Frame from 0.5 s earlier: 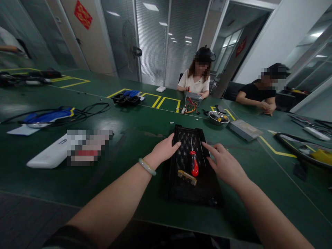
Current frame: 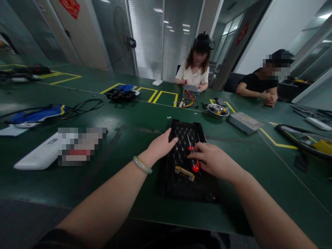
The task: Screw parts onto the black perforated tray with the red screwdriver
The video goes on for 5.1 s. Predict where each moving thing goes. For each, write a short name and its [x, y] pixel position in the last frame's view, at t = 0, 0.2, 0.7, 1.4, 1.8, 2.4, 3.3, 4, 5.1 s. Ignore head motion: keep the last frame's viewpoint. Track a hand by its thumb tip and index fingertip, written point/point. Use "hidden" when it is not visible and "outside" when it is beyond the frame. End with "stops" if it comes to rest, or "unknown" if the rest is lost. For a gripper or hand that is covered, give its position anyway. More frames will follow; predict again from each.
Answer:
red and black screwdriver: [194, 157] [204, 147] [238, 142] [229, 152] [228, 149] [228, 148] [227, 148] [234, 149] [230, 146]
small yellow connector board: [185, 174] [185, 174] [185, 173] [186, 170] [189, 195] [189, 195] [186, 196] stops
left hand: [178, 138]/[172, 128] [179, 139]/[174, 127] [188, 172]/[188, 173] [184, 167]/[182, 168] [184, 188]/[183, 190] [187, 187]/[185, 189] [188, 187]/[184, 191] [182, 161]/[181, 160] [185, 165]/[185, 165]
right hand: [202, 161]/[188, 157] [207, 152]/[202, 142] [243, 136]/[239, 137] [223, 154]/[224, 149] [224, 150]/[225, 146] [224, 149]/[224, 145] [224, 147]/[224, 144] [227, 151]/[230, 144] [227, 147]/[229, 141]

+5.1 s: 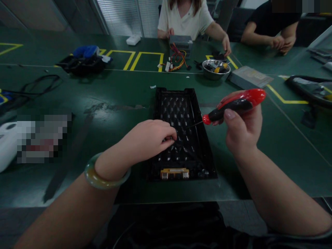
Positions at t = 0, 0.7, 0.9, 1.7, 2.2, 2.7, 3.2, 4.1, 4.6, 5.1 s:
red and black screwdriver: [231, 109] [223, 120] [225, 119] [223, 119] [227, 117] [219, 120] [208, 124] [207, 133] [206, 136] [205, 139]
left hand: [173, 141]/[174, 141] [173, 144]/[173, 143] [173, 144]/[173, 143] [174, 145]/[173, 143] [174, 145]/[173, 142] [165, 145]/[170, 146] [161, 144]/[164, 144] [158, 153]/[163, 154] [157, 163]/[163, 168] [159, 163]/[163, 167]
right hand: [227, 111]/[231, 101] [225, 120]/[215, 117] [226, 119]/[216, 117] [223, 119]/[214, 118] [231, 113]/[219, 114] [227, 118]/[216, 114] [211, 124]/[204, 120] [206, 141]/[200, 128] unknown

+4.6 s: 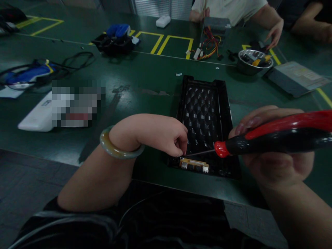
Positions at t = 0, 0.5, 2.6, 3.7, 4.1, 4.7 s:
red and black screwdriver: [265, 131] [269, 133] [231, 117] hidden hidden hidden

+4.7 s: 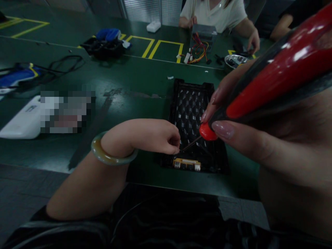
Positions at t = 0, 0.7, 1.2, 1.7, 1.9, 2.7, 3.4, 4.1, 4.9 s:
red and black screwdriver: [264, 83] outside [272, 108] [265, 111] [263, 108] [317, 105] [282, 123] [258, 123] [259, 129]
right hand: [215, 128]/[223, 111] [299, 78]/[312, 71] [237, 126]/[246, 114] [232, 130]/[241, 119] [234, 126]/[242, 117] [272, 121]/[276, 109] [240, 139]/[257, 139] [232, 136]/[239, 125] [238, 143]/[244, 129]

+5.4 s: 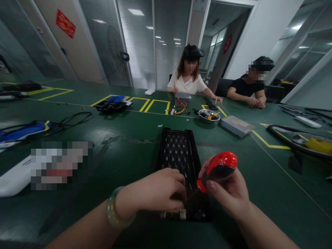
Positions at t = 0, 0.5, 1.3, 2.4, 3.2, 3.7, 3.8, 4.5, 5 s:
red and black screwdriver: [216, 171] [214, 172] [233, 150] [210, 156] [211, 156] [218, 158] [225, 159] [233, 173] [225, 173]
left hand: [185, 208]/[186, 204] [185, 209]/[186, 205] [181, 183]/[184, 182] [190, 197]/[190, 198] [189, 209]/[186, 208] [191, 212]/[188, 210] [190, 212]/[190, 207] stops
right hand: [205, 182]/[206, 170] [203, 183]/[204, 171] [224, 152]/[226, 148] [201, 163]/[206, 157] [200, 164]/[206, 157] [204, 166]/[211, 157] [210, 166]/[217, 156] [218, 184]/[218, 175] [209, 185]/[212, 178]

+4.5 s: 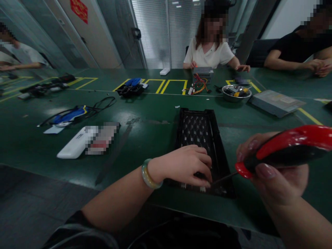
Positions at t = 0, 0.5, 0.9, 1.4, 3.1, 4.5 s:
red and black screwdriver: [280, 151] [265, 152] [263, 151] [260, 149] hidden hidden
right hand: [253, 163]/[254, 153] [239, 163]/[244, 156] [230, 162]/[242, 158] [232, 160]/[241, 151] unknown

